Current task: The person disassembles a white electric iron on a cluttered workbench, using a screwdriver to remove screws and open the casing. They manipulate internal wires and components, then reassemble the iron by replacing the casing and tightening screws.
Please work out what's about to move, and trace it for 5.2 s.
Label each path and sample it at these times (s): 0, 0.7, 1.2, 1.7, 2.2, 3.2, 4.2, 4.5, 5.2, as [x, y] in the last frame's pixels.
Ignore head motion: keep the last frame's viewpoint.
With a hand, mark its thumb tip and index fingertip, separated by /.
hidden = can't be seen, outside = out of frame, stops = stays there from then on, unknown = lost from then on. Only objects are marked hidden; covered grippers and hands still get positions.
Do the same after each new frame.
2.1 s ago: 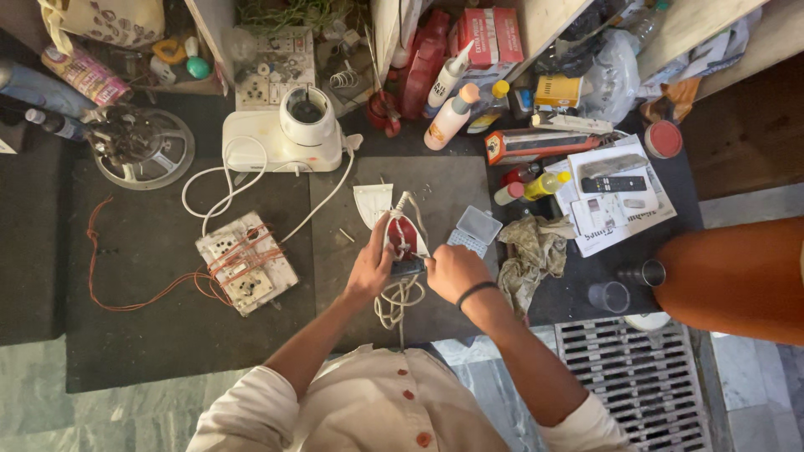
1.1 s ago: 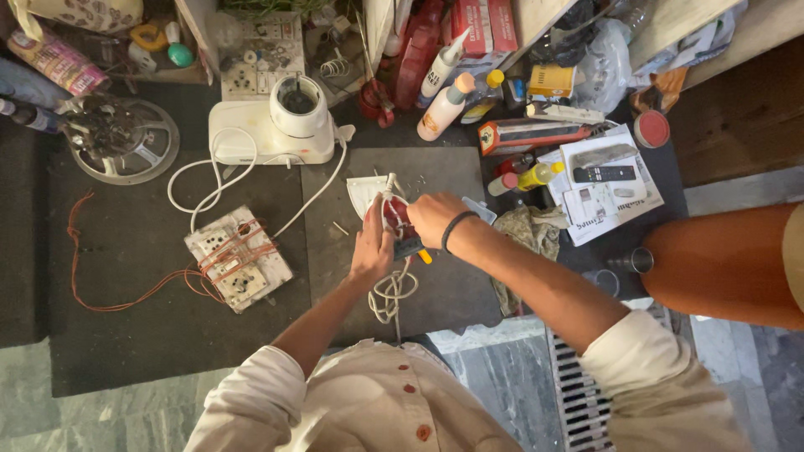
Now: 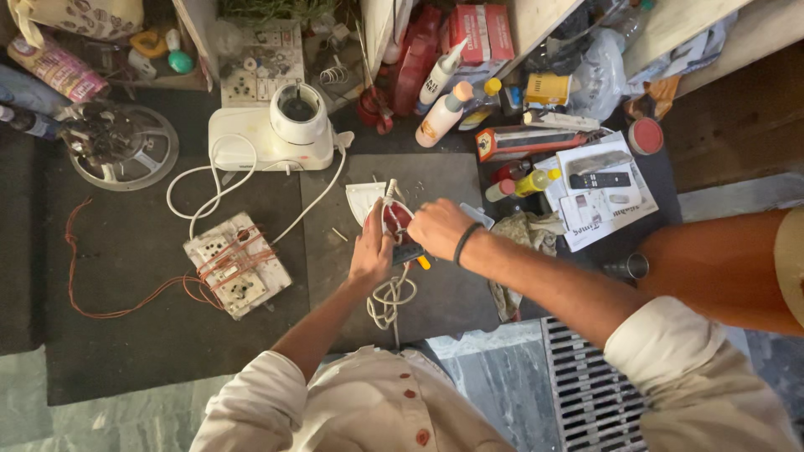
green-handled screwdriver: hidden [423, 233] [408, 230] [418, 232] [422, 234] [418, 226] [406, 223] [419, 226] hidden

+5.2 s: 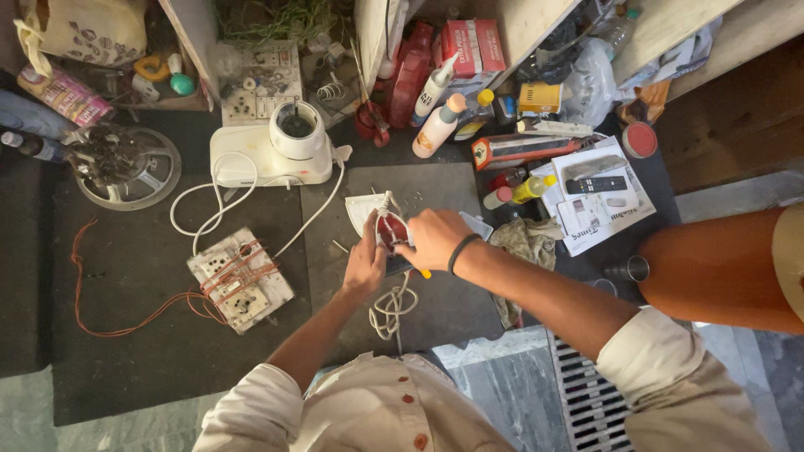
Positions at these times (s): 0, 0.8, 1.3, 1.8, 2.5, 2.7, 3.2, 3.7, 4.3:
right hand: [405, 248]/[425, 240] [405, 251]/[411, 237] [413, 241]/[417, 238] [407, 249]/[424, 244] [398, 235]/[418, 236] [417, 237]/[420, 235] [407, 239]/[403, 231] [415, 250]/[423, 246] [401, 247]/[401, 243]

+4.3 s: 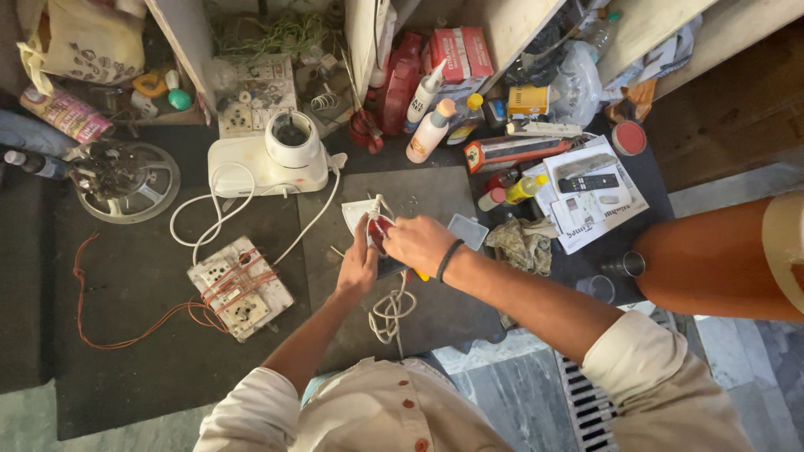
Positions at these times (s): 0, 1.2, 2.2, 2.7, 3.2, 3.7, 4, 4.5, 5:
right hand: [398, 248]/[397, 244] [415, 240]/[422, 236] [407, 252]/[413, 248] [411, 246]/[423, 244] [412, 245]/[425, 244] [410, 248]/[424, 247] [405, 247]/[420, 248] [398, 246]/[412, 240] [412, 248]/[421, 248]

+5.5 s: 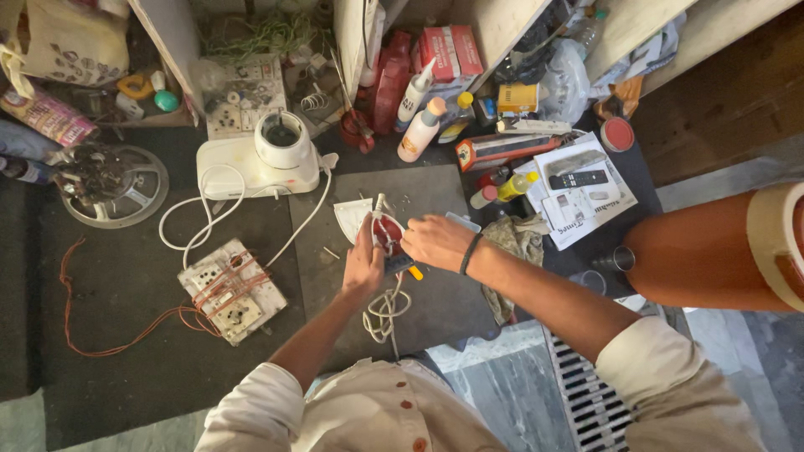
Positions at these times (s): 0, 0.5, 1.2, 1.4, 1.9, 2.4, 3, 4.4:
green-handled screwdriver: [402, 241] [406, 235] [390, 238] [386, 236] [381, 236] [371, 238] [369, 243] [413, 296]
right hand: [415, 249]/[418, 247] [416, 237]/[417, 234] [387, 246]/[398, 241] [386, 245]/[399, 244] [383, 247]/[398, 247] [386, 244]/[390, 241] [390, 246]/[389, 242] [398, 298]/[398, 296]

